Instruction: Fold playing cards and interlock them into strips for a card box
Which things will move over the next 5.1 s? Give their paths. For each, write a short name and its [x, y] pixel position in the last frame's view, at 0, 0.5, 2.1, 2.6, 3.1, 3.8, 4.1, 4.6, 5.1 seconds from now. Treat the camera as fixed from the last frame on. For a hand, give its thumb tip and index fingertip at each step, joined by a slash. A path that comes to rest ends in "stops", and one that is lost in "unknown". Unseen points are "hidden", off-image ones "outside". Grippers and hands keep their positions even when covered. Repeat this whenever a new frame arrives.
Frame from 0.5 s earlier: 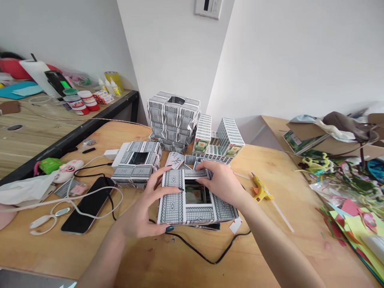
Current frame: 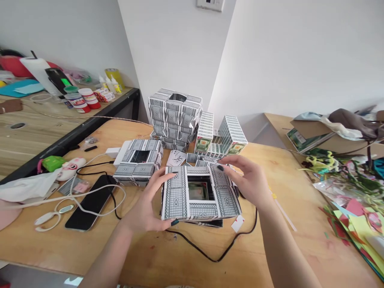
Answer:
playing-card box with window opening: [199, 196] [124, 151] [136, 169] stops
open playing-card tray: hidden [193, 202] [190, 202] [152, 168] [115, 136] stops
left hand: [172, 219]/[173, 176] [137, 171]/[97, 155] [166, 181]/[168, 166] unknown
right hand: [223, 168]/[221, 164] [234, 189]/[232, 184] [237, 197]/[228, 189] [226, 197]/[219, 194] [219, 198]/[214, 197] [219, 198]/[215, 197] [226, 189]/[225, 185] [202, 185]/[209, 174] [208, 181]/[210, 175]

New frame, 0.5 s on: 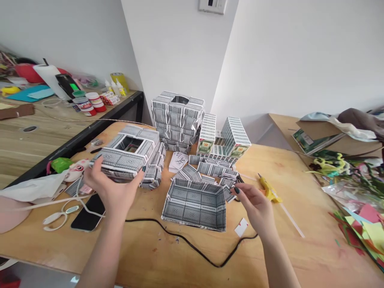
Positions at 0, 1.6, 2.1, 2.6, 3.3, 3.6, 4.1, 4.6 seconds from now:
playing-card box with window opening: [127, 154] [139, 171] stops
open playing-card tray: [195, 205] [192, 205] [154, 170] [118, 139] stops
left hand: [139, 173]/[101, 157] [167, 184]/[170, 168] unknown
right hand: [237, 192]/[235, 187] [240, 200]/[231, 192] [228, 200]/[222, 197] [221, 201]/[216, 200] [222, 201]/[218, 200] [229, 192]/[228, 187] [204, 187]/[211, 176] [211, 184]/[212, 177]

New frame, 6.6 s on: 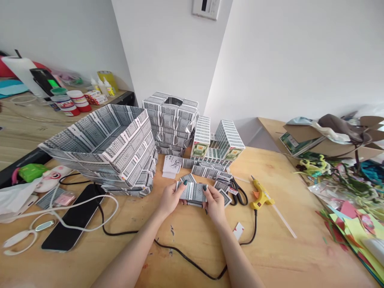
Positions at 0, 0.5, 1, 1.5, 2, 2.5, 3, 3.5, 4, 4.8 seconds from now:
folded card strip: [191, 192] [189, 193] [181, 180] [179, 179] [180, 178] [178, 177] [181, 180] [180, 179] [179, 179] [182, 183]
patterned playing card: [172, 165] [172, 165] [172, 165] [172, 165] [206, 175] [209, 182] [209, 183] [204, 185] [201, 189] [201, 191]
left hand: [186, 184]/[183, 194] [187, 185]/[184, 197] [176, 178]/[174, 186] [173, 179]/[171, 184] [175, 180]/[172, 180] [174, 179]/[173, 178] [177, 181]/[176, 180] [176, 181]/[175, 180] [175, 180]/[171, 172] [177, 182]/[174, 176]
right hand: [204, 189]/[203, 195] [198, 193]/[201, 195] [185, 181]/[182, 181] [178, 171]/[178, 170] [209, 180]/[211, 178] [212, 187]/[216, 186] [211, 188]/[214, 187] [206, 190]/[210, 189] [203, 193]/[207, 194] [204, 193]/[206, 193]

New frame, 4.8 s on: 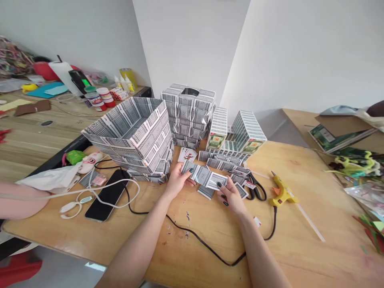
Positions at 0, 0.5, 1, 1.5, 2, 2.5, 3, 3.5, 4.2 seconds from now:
folded card strip: [197, 173] [200, 175] [201, 176] [204, 176] [203, 176] [204, 177] [203, 176] [194, 169] [201, 171]
patterned playing card: [217, 182] [217, 181] [216, 183] [219, 181] [218, 183] [220, 181] [218, 181] [208, 171] hidden
folded playing card: [206, 191] [206, 191] [206, 191] [206, 191] [206, 191] [206, 191] [206, 191] [208, 187] [224, 179]
left hand: [193, 172]/[190, 166] [198, 175]/[193, 171] [199, 176]/[193, 172] [200, 176]/[195, 172] [199, 177]/[192, 172] [199, 175]/[193, 173] [199, 175]/[192, 173] [190, 170]/[185, 167] [194, 173]/[189, 169]
right hand: [219, 184]/[222, 184] [216, 184]/[218, 186] [216, 184]/[218, 188] [219, 182]/[220, 184] [216, 182]/[219, 187] [219, 182]/[220, 184] [216, 182]/[217, 185] [205, 195]/[211, 177] [226, 178]/[226, 177]

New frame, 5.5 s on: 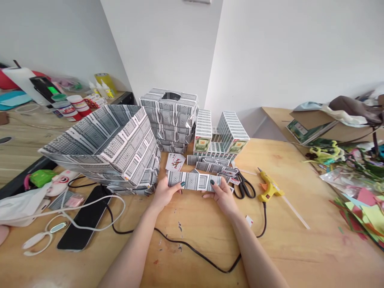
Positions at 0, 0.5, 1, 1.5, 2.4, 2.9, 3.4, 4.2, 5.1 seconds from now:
folded card strip: [193, 181] [194, 183] [193, 182] [194, 183] [194, 183] [191, 190] [176, 190] [177, 191] [181, 185]
joker playing card: [175, 162] [175, 162] [175, 162] [175, 162] [175, 162] [175, 162] [175, 162] [173, 160] [216, 185]
left hand: [183, 184]/[180, 185] [185, 184]/[182, 187] [185, 179]/[182, 179] [185, 180]/[182, 182] [189, 185]/[183, 181] [181, 179]/[178, 171] [175, 176]/[175, 172] [178, 176]/[177, 172] [176, 176]/[174, 167]
right hand: [213, 183]/[214, 181] [210, 185]/[211, 187] [209, 185]/[211, 185] [208, 186]/[211, 187] [205, 193]/[209, 179] [207, 187]/[206, 192] [187, 171]/[182, 167] [189, 159]/[185, 160] [218, 185]/[222, 179]

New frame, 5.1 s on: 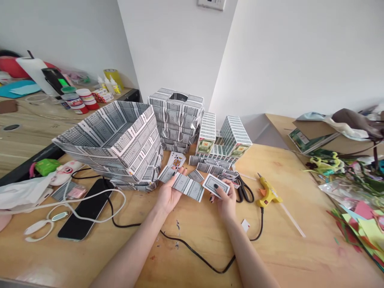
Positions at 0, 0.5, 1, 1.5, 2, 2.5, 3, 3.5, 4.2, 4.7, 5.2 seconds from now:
folded card strip: [182, 184] [181, 178] [177, 176] [178, 176] [179, 177] [180, 177] [182, 180] [183, 180] [185, 181] [189, 181] [190, 180]
left hand: [177, 175]/[176, 166] [174, 172]/[173, 164] [188, 179]/[188, 187] [187, 180]/[188, 185] [187, 181]/[186, 186] [188, 183]/[186, 189] [191, 184]/[188, 195] [191, 185]/[189, 198] [191, 183]/[191, 194] [184, 180]/[183, 176] [181, 178]/[181, 174]
right hand: [218, 187]/[222, 181] [216, 187]/[216, 178] [211, 187]/[209, 179] [212, 188]/[209, 181] [212, 189]/[209, 183] [212, 189]/[209, 182] [210, 189]/[209, 186] [210, 189]/[209, 187] [211, 189]/[210, 186] [212, 190]/[214, 184] [213, 191]/[213, 188]

